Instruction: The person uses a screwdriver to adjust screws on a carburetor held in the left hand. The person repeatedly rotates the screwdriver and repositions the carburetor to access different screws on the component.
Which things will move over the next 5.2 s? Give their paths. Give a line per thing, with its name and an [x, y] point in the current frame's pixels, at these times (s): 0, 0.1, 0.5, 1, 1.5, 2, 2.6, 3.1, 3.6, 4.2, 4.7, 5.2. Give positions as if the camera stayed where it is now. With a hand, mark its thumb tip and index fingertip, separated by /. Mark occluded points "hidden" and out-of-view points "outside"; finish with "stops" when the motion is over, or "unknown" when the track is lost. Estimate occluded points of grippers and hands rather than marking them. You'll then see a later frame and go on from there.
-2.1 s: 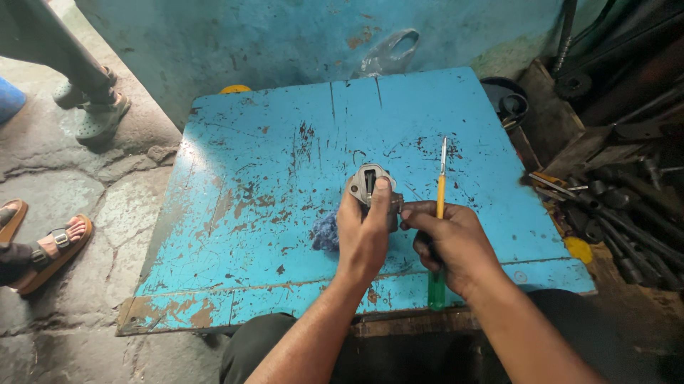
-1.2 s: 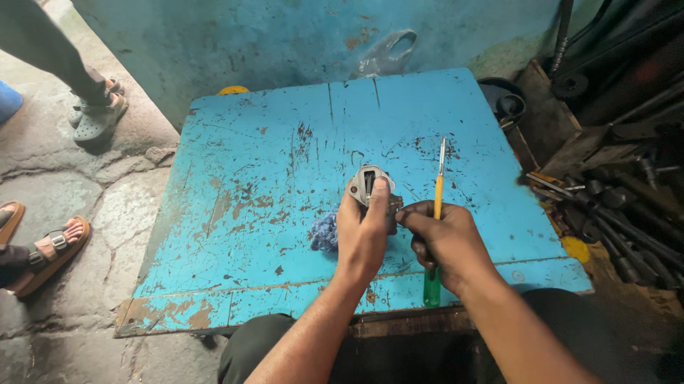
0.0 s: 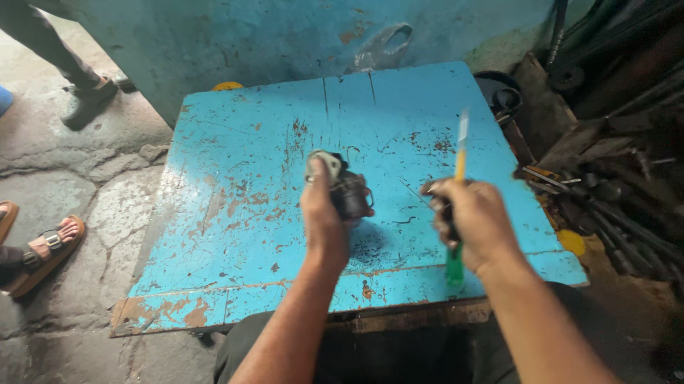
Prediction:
dark metal carburetor: [342, 186] [324, 183] [287, 182] [302, 182] [309, 174] [288, 168] [277, 172] [277, 174] [278, 173] [284, 160] [267, 170] [269, 167]
yellow screwdriver with green handle: [457, 197] [485, 180] [416, 185] [383, 195] [431, 150] [399, 204] [355, 223] [355, 222] [355, 220] [371, 215] [354, 222] [352, 227]
left hand: [313, 163]/[342, 168] [287, 159]/[326, 164] [241, 162]/[283, 160] [259, 161]/[299, 161] [281, 159]/[308, 157] [294, 155]/[289, 148] [222, 158]/[270, 154] [230, 159]/[266, 154] [230, 158]/[264, 151] [242, 146]/[264, 136] [209, 154]/[254, 140] [221, 146]/[261, 141]
right hand: [436, 187]/[426, 197] [458, 171]/[453, 180] [398, 189]/[408, 183] [362, 198]/[374, 190] [426, 145]/[427, 133] [382, 193]/[373, 192] [357, 249]/[349, 205] [359, 247]/[348, 209] [364, 245]/[351, 207] [384, 235]/[373, 211] [368, 235]/[354, 214] [361, 250]/[350, 223]

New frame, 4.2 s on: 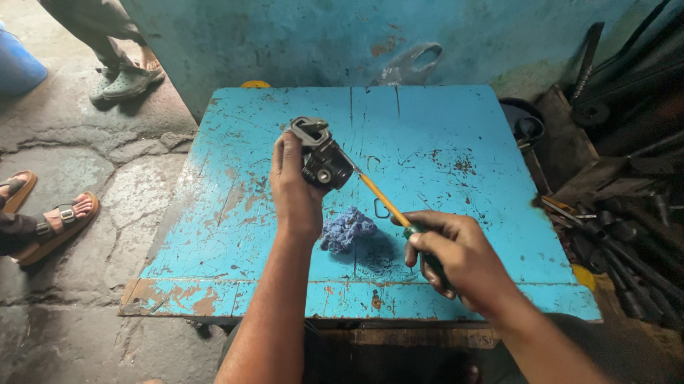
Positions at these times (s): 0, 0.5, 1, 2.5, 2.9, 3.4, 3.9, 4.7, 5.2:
dark metal carburetor: [320, 156] [302, 164] [305, 161] [294, 167] stops
yellow screwdriver with green handle: [401, 219] [384, 223] [381, 229] [383, 229] [386, 227] [389, 234] [393, 230] stops
left hand: [282, 138]/[302, 130] [250, 142]/[293, 134] [262, 136]/[299, 135] [249, 144]/[284, 139] [251, 145]/[286, 142] [256, 146]/[288, 143] [255, 144]/[290, 144] [248, 146]/[283, 141] [248, 146]/[283, 141]
right hand: [413, 239]/[402, 215] [399, 237]/[383, 216] [390, 252]/[378, 225] [399, 248]/[384, 228] [393, 256]/[388, 227] [415, 233]/[395, 254] [402, 248]/[406, 245] [410, 233]/[409, 265] [406, 237]/[413, 262]

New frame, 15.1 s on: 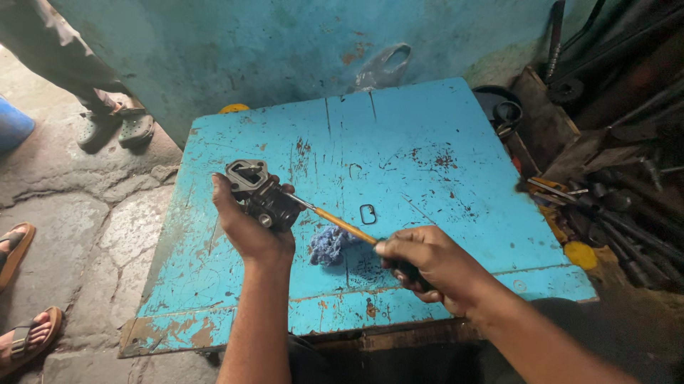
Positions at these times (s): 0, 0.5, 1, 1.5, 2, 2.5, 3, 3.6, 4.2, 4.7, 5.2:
yellow screwdriver with green handle: [361, 236] [361, 239] [358, 235] [352, 224] [347, 222] [348, 224] [359, 227] [363, 232] [360, 240] [357, 223] [354, 227]
left hand: [211, 181]/[244, 171] [211, 181]/[244, 171] [196, 169]/[234, 159] [205, 169]/[234, 162] [204, 176]/[239, 164] [208, 174]/[244, 159] [216, 176]/[255, 165] [216, 181]/[256, 169] [210, 188]/[248, 175] [202, 191]/[241, 176] [198, 192]/[233, 178]
right hand: [377, 249]/[393, 265] [386, 244]/[385, 273] [383, 244]/[383, 265] [376, 230]/[376, 251] [373, 219]/[373, 253] [370, 224]/[370, 257] [381, 232]/[384, 250] [386, 227]/[386, 256] [377, 249]/[385, 259] [397, 228]/[380, 225] [388, 235]/[380, 246]

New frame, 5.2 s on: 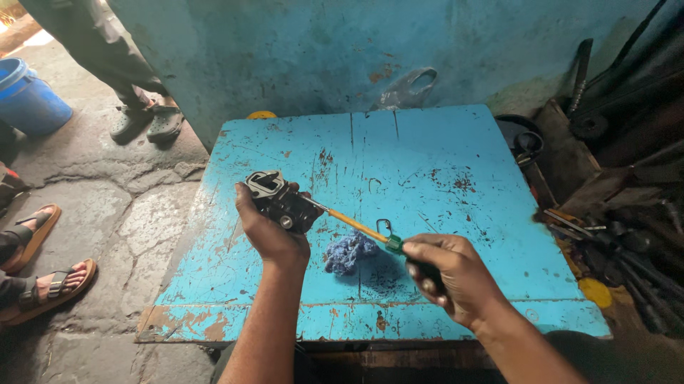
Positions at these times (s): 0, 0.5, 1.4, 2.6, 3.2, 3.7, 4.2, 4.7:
yellow screwdriver with green handle: [377, 236] [376, 233] [371, 232] [381, 246] [384, 250] [383, 251] [386, 248] [387, 221]
left hand: [235, 188]/[267, 179] [233, 188]/[266, 179] [226, 191]/[259, 178] [248, 185]/[280, 179] [251, 183]/[281, 178] [251, 184]/[282, 179] stops
right hand: [409, 246]/[401, 256] [422, 230]/[402, 242] [401, 251]/[397, 238] [391, 257]/[399, 272] [400, 258]/[404, 272] [404, 251]/[402, 281] [400, 258]/[402, 260] [435, 222]/[429, 230]

